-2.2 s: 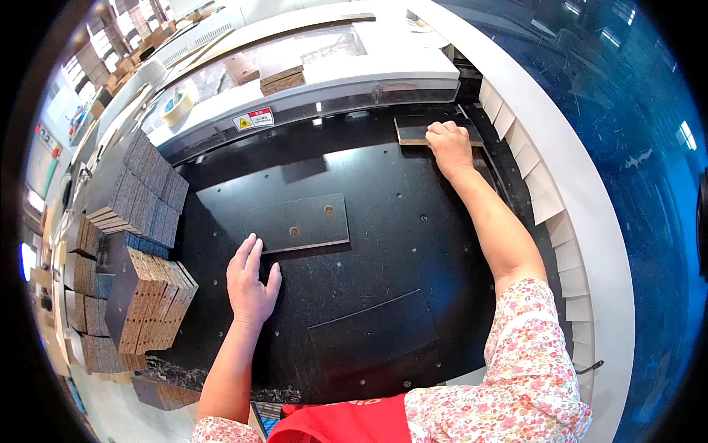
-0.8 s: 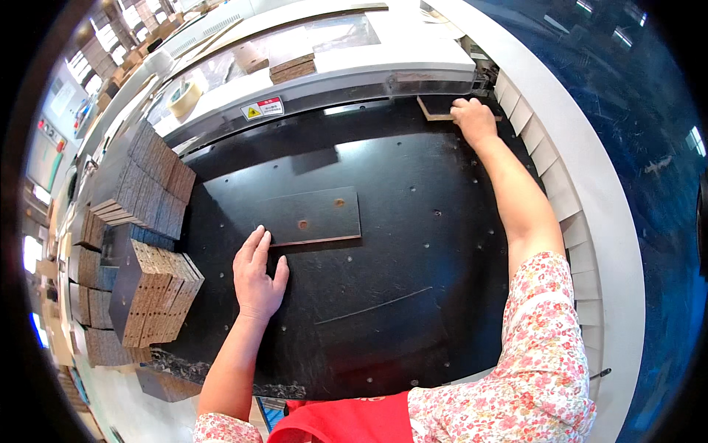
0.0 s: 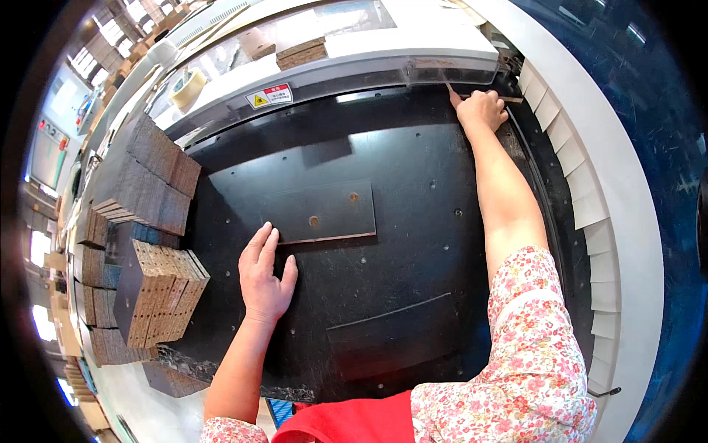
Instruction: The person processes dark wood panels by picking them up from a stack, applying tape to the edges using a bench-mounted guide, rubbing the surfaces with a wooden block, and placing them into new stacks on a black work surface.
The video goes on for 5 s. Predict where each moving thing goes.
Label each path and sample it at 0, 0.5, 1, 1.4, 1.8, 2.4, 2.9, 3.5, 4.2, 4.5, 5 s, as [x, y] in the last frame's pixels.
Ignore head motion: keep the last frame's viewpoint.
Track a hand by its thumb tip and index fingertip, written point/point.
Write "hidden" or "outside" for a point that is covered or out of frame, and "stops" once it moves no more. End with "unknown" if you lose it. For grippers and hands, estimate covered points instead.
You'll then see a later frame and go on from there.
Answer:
dark wood panel with two holes: [319, 214] [319, 214] [319, 214] [319, 214] [339, 193] [520, 147] [532, 132] [530, 138] [539, 110] [532, 110] [550, 122]
left hand: [286, 260]/[274, 230] [284, 259]/[272, 230] [288, 258]/[275, 228] [292, 254]/[279, 221] [291, 249]/[274, 218] [291, 245]/[280, 225] stops
right hand: [451, 94]/[475, 100] [450, 94]/[476, 101] [451, 91]/[480, 95] [360, 157]/[377, 128] [349, 208]/[361, 168] [521, 144]/[535, 126] [538, 128]/[542, 110] [537, 127]/[543, 113] [544, 109]/[556, 98] [540, 109]/[548, 99] [548, 132]/[554, 124]

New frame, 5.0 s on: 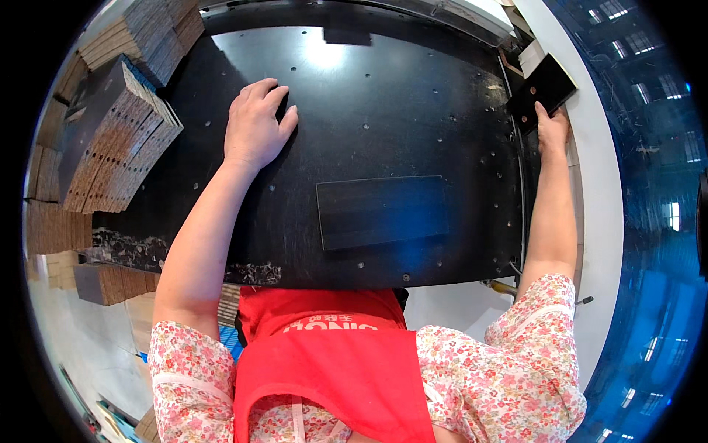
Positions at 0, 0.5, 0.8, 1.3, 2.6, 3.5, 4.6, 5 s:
dark wood panel with two holes: [540, 93] [539, 89] [535, 89] [536, 88] [330, 113] [84, 111] [90, 110] [89, 107]
left hand: [289, 107]/[282, 86] [289, 107]/[281, 87] [290, 106]/[282, 87] [290, 107]/[282, 86] [315, 141]/[296, 95] [50, 132]/[55, 129] [91, 149]/[82, 106] [91, 149]/[80, 108]
right hand: [535, 101]/[540, 98] [532, 99]/[536, 99] [531, 99]/[536, 99] [530, 101]/[536, 99] [378, 101]/[362, 86] [333, 93]/[327, 69] [454, 115]/[453, 105] [455, 117]/[454, 107]

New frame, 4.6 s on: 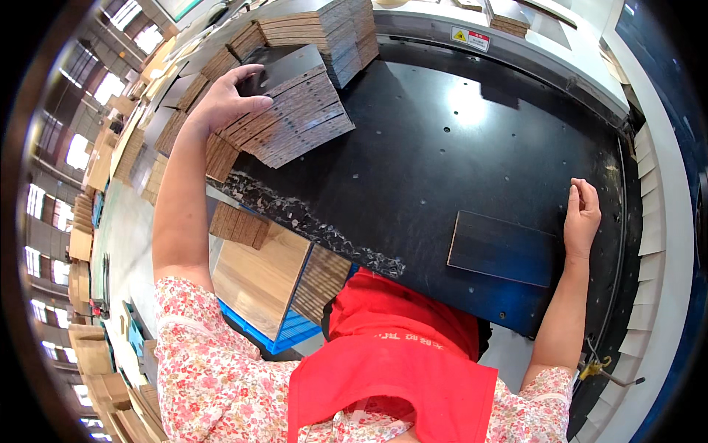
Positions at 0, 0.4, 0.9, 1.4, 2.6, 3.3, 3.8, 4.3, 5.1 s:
plain dark wood panel: [503, 248] [503, 248] [503, 248] [525, 234] [618, 187] [607, 190] [588, 200] [554, 178] [509, 167]
left hand: [267, 105]/[261, 69] [266, 105]/[259, 69] [403, 257]/[441, 198] [470, 248]/[492, 196] [474, 160]/[477, 147] [460, 152]/[457, 144] [458, 153]/[457, 146] [489, 166]/[491, 145] [467, 148]/[472, 140]
right hand: [574, 187]/[574, 178] [575, 188]/[575, 180] [581, 185]/[583, 177] [590, 187]/[593, 179] [615, 197]/[613, 191] [613, 197]/[615, 187] [602, 201]/[598, 192] [569, 186]/[567, 174] [535, 196]/[545, 188]

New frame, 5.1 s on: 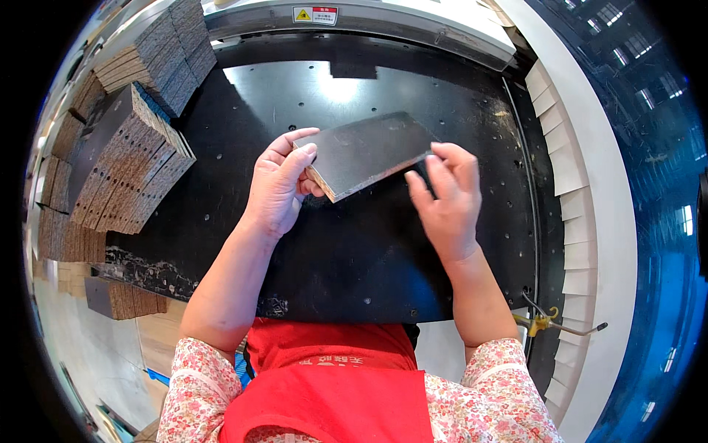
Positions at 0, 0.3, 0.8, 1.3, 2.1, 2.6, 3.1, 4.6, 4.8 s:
plain dark wood panel: [368, 153] [378, 162] [418, 146] [450, 129] [439, 132] [424, 144] [419, 138] [422, 143] [422, 142]
left hand: [312, 146]/[319, 132] [315, 150]/[325, 141] [305, 140]/[327, 137] [313, 151]/[321, 147] [428, 253]/[441, 244] outside [471, 407]/[493, 399] outside outside
right hand: [411, 174]/[421, 163] [400, 182]/[399, 171] [444, 166]/[449, 152] [464, 157]/[471, 146] [451, 158]/[459, 151] [445, 164]/[452, 153] [440, 158]/[445, 147] [444, 164]/[451, 152] [445, 164]/[452, 152]

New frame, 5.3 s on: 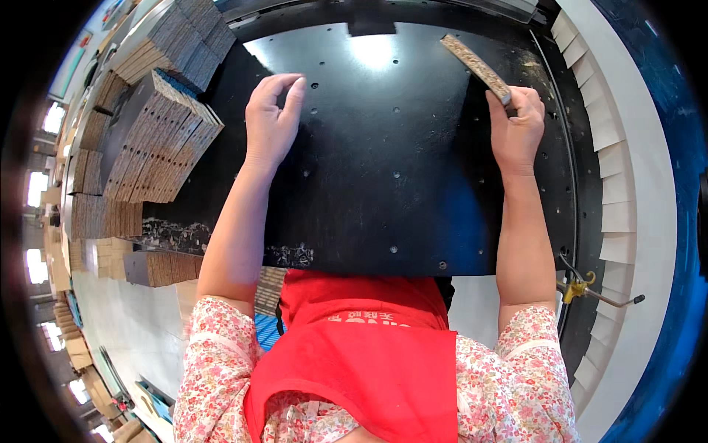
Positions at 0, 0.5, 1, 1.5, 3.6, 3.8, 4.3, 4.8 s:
plain dark wood panel: [478, 71] [497, 63] [489, 69] [486, 69] [483, 71] [486, 72] [485, 84] [481, 80]
left hand: [303, 85]/[301, 79] [291, 99]/[286, 92] [290, 101]/[286, 93] [291, 102]/[285, 93] [292, 102]/[284, 91] [305, 86]/[298, 73] [379, 30]/[367, 10] [380, 34]/[370, 18]
right hand: [490, 97]/[498, 89] [501, 93]/[516, 86] [499, 99]/[507, 86] stops

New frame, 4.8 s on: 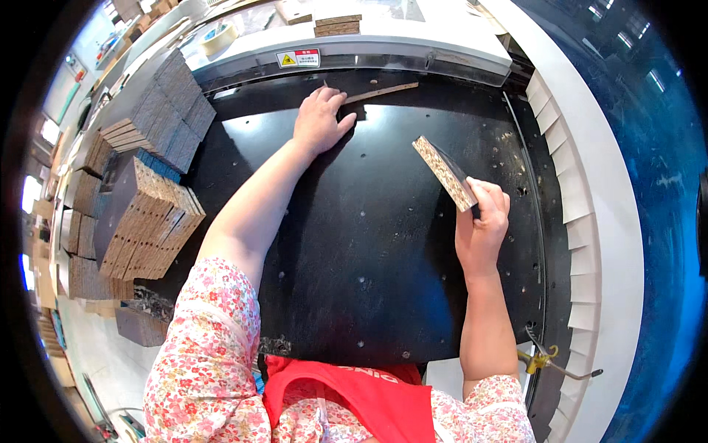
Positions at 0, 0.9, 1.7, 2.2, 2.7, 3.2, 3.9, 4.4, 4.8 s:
dark wood panel: [368, 84] [326, 170] [317, 165] [321, 161] [321, 162] [322, 165] [322, 156] [331, 144] [330, 141]
plain dark wood panel: [446, 173] [367, 310] [527, 104] [436, 134] [504, 100] [510, 158] [488, 135] [487, 96] [488, 90]
left hand: [351, 116]/[342, 96] [322, 189]/[305, 160] [322, 195]/[304, 165] [320, 193]/[302, 162] [323, 192]/[304, 162] [322, 192]/[304, 161] [320, 195]/[303, 163] [317, 203]/[301, 168] [317, 203]/[301, 167]
right hand: [462, 196]/[468, 179] [407, 301]/[400, 299] [525, 122]/[533, 128] [453, 145]/[455, 135] [504, 126]/[513, 131] [517, 184]/[521, 173] [495, 152]/[496, 146] [496, 105]/[498, 106] [486, 94]/[503, 102]

